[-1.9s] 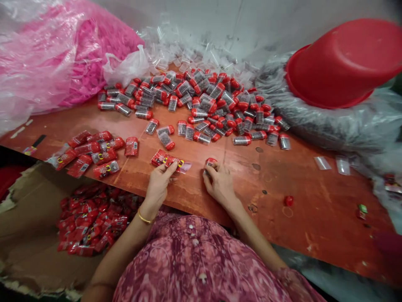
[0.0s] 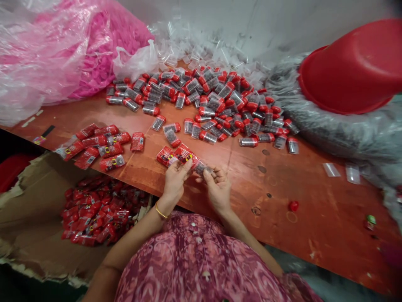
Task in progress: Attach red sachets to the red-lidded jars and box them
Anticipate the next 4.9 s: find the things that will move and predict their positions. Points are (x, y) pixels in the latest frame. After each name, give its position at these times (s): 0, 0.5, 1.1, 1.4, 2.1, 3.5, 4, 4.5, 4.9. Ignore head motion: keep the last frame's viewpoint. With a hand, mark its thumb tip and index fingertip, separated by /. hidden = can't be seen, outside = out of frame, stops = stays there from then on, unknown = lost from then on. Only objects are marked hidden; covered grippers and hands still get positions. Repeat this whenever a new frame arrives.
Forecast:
red-lidded clear jar: (201, 168) (195, 168) (117, 179) hidden hidden hidden hidden hidden hidden
red printed sachet: (187, 157) (187, 162) (116, 178) hidden hidden hidden hidden hidden hidden
red-lidded clear jar: (248, 142) (248, 142) (248, 142) (223, 156) (202, 170) (208, 166) (206, 177) (204, 176) (200, 170)
red printed sachet: (166, 157) (166, 157) (166, 157) (166, 157) (168, 157) (180, 160) (188, 166) (186, 164) (186, 158)
left hand: (196, 161)/(189, 161) (198, 162)/(195, 163) (137, 180)/(132, 181) (101, 202)/(97, 204) (168, 155)/(169, 154) (181, 155)/(178, 160) (187, 162)/(185, 166) (197, 170)/(193, 167) (197, 168)/(193, 171)
right hand: (204, 170)/(207, 168) (197, 170)/(199, 168) (229, 140)/(232, 139) (220, 157)/(219, 150) (194, 171)/(192, 166) (214, 168)/(211, 168) (210, 174)/(208, 174) (208, 172)/(206, 171) (204, 168)/(203, 167)

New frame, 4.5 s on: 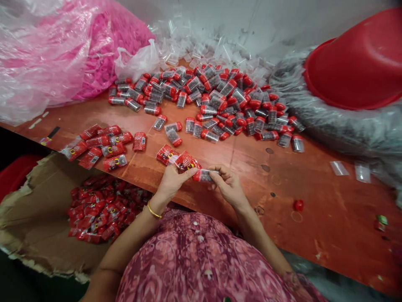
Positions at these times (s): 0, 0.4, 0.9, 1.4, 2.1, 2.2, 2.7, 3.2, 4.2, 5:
red-lidded clear jar: (205, 175) (201, 169) (194, 169) (190, 166) (182, 160) (182, 160) (184, 164) (176, 164) (99, 198) hidden
red printed sachet: (187, 163) (187, 157) (181, 161) (177, 156) (178, 152) (178, 152) (177, 155) (171, 158) (100, 197) hidden
red-lidded clear jar: (210, 135) (210, 135) (210, 135) (210, 135) (210, 135) (210, 135) (210, 135) (210, 135) (206, 153) (211, 165)
left hand: (199, 169)/(195, 167) (198, 168)/(195, 170) (194, 160)/(193, 160) (193, 158)/(190, 158) (194, 160)/(195, 159) (190, 159)/(194, 160) (186, 160)/(187, 161) (183, 159)/(184, 159) (108, 193)/(107, 189) (169, 152)/(171, 152)
right hand: (210, 171)/(208, 170) (206, 167)/(205, 166) (199, 169)/(199, 168) (196, 175)/(195, 167) (192, 165)/(193, 165) (192, 165)/(192, 164) (191, 167)/(194, 166) (184, 171)/(183, 167) (203, 158)/(203, 147) (189, 166)/(187, 162)

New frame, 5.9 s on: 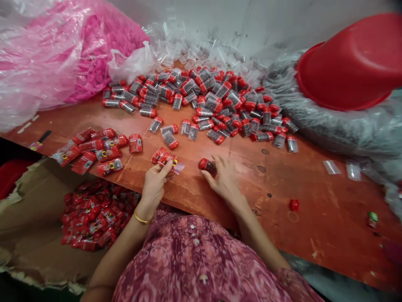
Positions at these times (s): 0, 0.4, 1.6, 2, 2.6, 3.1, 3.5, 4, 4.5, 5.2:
red-lidded clear jar: (208, 166) (209, 170) (194, 172) (194, 168) (196, 170) (193, 173) (191, 162) (195, 164) (203, 168) (195, 180)
red printed sachet: (171, 163) (177, 165) (183, 162) (179, 155) (184, 157) (183, 158) (187, 156) (194, 161) (203, 166) (194, 180)
left hand: (176, 161)/(173, 164) (182, 161)/(178, 166) (195, 167)/(189, 172) (193, 160)/(191, 164) (204, 160)/(202, 162) (202, 162)/(200, 163) (205, 168)/(207, 168) (203, 176)/(205, 172) (201, 177)/(203, 164) (192, 185)/(195, 177)
right hand: (202, 170)/(208, 158) (211, 175)/(206, 171) (202, 169)/(197, 171) (200, 172)/(201, 172) (201, 173)/(202, 174) (199, 176)/(200, 175) (201, 175)/(198, 173) (204, 167)/(201, 171) (204, 173)/(200, 172) (193, 187)/(191, 172)

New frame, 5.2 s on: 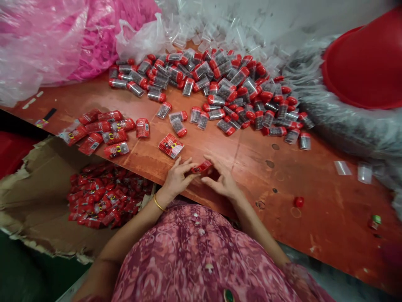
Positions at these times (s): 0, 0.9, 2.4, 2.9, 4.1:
red-lidded clear jar: (202, 169) (193, 171) (125, 143) stops
red printed sachet: (202, 168) (193, 171) (124, 143) stops
red-lidded clear jar: (225, 128) (225, 128) (218, 151) stops
red printed sachet: (171, 146) (171, 146) (172, 145) (171, 147) (194, 146)
left hand: (198, 173)/(201, 167) (191, 174)/(195, 167) (175, 145)/(167, 141) (165, 137)/(164, 139) (199, 147)/(193, 151)
right hand: (199, 176)/(198, 161) (188, 174)/(189, 166) (214, 153)/(214, 147) (194, 155)/(192, 153) (210, 151)/(213, 149)

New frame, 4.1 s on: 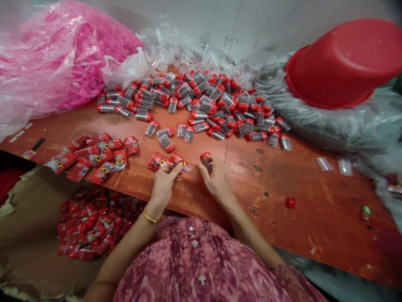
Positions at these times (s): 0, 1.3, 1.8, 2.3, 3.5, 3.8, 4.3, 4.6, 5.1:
red-lidded clear jar: (207, 163) (205, 182) (204, 179) (194, 173) (188, 169) (192, 166) (184, 170) (159, 167) (134, 170)
red printed sachet: (180, 163) (187, 168) (187, 166) (183, 165) (185, 163) (190, 163) (182, 168) (158, 165) (134, 169)
red-lidded clear jar: (217, 133) (217, 133) (217, 133) (217, 133) (217, 133) (217, 133) (217, 133) (217, 133) (209, 141)
left hand: (186, 163)/(182, 166) (193, 165)/(188, 172) (197, 172)/(192, 167) (197, 168)/(193, 169) (201, 169)/(199, 173) (197, 169)/(199, 175) (192, 167)/(194, 167) (165, 172)/(166, 171) (142, 164)/(134, 148)
right hand: (198, 164)/(202, 161) (206, 181)/(202, 181) (203, 177)/(200, 176) (198, 173)/(196, 174) (198, 175)/(194, 180) (200, 171)/(197, 174) (194, 178)/(197, 177) (185, 173)/(191, 172) (211, 145)/(210, 140)

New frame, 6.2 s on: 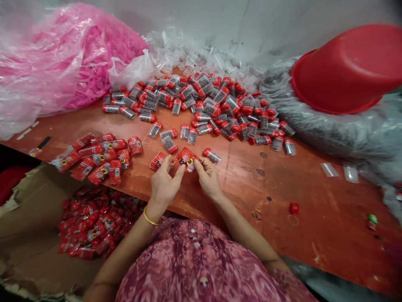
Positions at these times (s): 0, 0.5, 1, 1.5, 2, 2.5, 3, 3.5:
red-lidded clear jar: (212, 155) (212, 155) (213, 160) (213, 180) stops
red printed sachet: (187, 159) (183, 166) (182, 164) (188, 171) stops
right hand: (194, 160)/(192, 166) (197, 165)/(194, 173) (212, 163)/(214, 163) (210, 183)/(212, 182) (209, 185)/(211, 183) (207, 185)/(210, 184) (213, 180)/(212, 180) (213, 178)/(212, 179)

